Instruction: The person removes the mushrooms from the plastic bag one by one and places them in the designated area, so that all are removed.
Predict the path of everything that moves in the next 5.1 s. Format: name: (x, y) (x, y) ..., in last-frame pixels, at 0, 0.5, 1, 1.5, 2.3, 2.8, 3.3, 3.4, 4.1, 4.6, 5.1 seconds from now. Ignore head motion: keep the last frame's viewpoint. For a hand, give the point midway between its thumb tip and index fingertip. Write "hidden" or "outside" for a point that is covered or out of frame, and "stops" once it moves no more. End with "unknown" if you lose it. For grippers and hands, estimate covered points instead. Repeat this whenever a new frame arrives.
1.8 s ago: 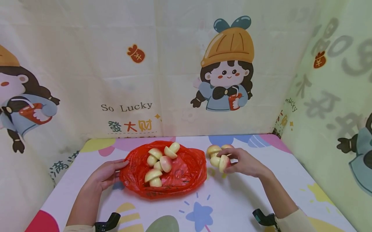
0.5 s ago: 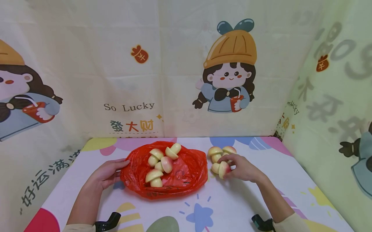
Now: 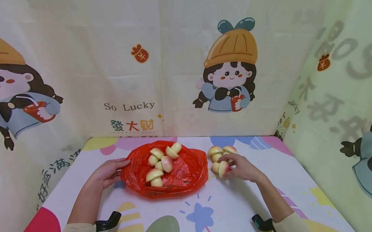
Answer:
right hand: (221, 171) (220, 170) (220, 170) (220, 170) (220, 161) (218, 156) (214, 153) (212, 153) (204, 154) (195, 156) (187, 160)

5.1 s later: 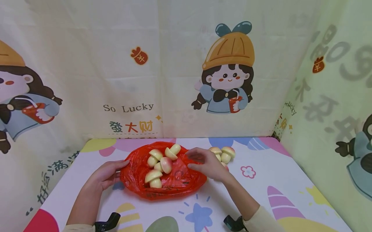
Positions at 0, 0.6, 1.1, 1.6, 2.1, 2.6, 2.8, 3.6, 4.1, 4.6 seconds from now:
right hand: (186, 161) (183, 164) (180, 164) (180, 157) (177, 151) (174, 148) (172, 149) (169, 152) stops

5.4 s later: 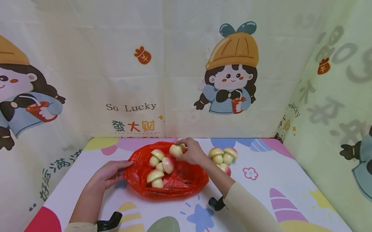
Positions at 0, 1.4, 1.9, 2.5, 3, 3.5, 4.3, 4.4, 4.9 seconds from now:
cream toy mushroom with pink cap: (177, 151) (190, 151) (195, 154) (204, 157) (211, 156) (223, 156) (235, 161) (236, 161) (239, 164)
right hand: (175, 153) (189, 154) (194, 157) (203, 160) (210, 160) (222, 157) (236, 162) (237, 163) (239, 166)

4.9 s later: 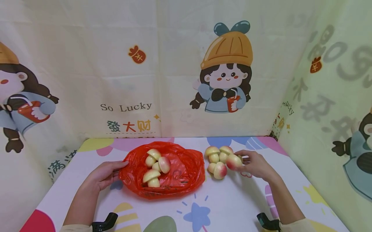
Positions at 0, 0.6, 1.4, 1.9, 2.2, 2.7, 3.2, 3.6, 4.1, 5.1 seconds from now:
right hand: (234, 164) (234, 167) (233, 167) (233, 166) (234, 165) (234, 160) (228, 155) (223, 154) (213, 153) (186, 156)

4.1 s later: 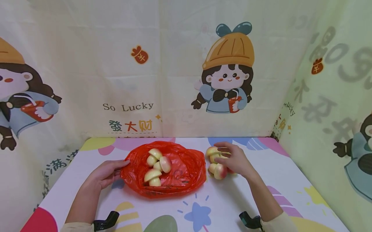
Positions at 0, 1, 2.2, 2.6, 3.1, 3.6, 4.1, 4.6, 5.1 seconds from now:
right hand: (214, 153) (187, 155) (163, 158) (158, 161) (157, 165) (157, 168) (159, 168) (162, 167) (164, 166)

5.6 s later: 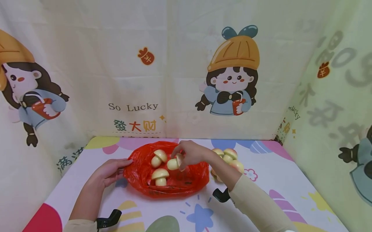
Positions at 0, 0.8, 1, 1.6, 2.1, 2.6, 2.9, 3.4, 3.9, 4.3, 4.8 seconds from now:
cream toy mushroom with pink cap: (176, 163) (187, 166) (190, 167) (200, 171) (208, 176) (221, 179) (227, 182) (236, 186) (241, 186) (242, 185) (244, 183)
right hand: (174, 166) (186, 167) (189, 167) (199, 172) (208, 177) (222, 181) (228, 183) (238, 187) (243, 187) (244, 186) (246, 184)

